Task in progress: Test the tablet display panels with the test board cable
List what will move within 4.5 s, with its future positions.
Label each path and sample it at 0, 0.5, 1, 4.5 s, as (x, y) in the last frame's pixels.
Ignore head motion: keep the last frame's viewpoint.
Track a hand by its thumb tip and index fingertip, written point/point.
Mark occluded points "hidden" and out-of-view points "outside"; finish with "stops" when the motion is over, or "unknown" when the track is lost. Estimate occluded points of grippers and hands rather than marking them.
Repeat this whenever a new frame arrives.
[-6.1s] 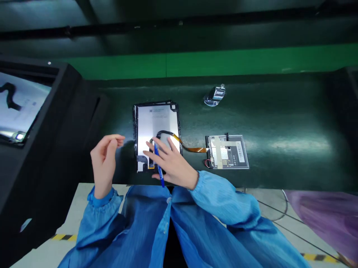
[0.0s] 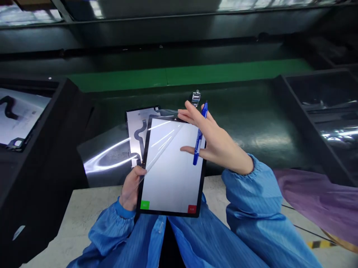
tablet display panel: (171, 167) (176, 170) (176, 171) (139, 145)
blue marker pen: (200, 135) (196, 128) (192, 129) (172, 132)
clear protective film: (134, 145) (149, 130) (148, 132) hidden
left hand: (145, 171)/(163, 157) (143, 164)/(155, 155) (142, 163)/(148, 149) unknown
right hand: (179, 152)/(185, 100) (179, 127)/(177, 89) (176, 128)/(172, 94) (169, 128)/(158, 129)

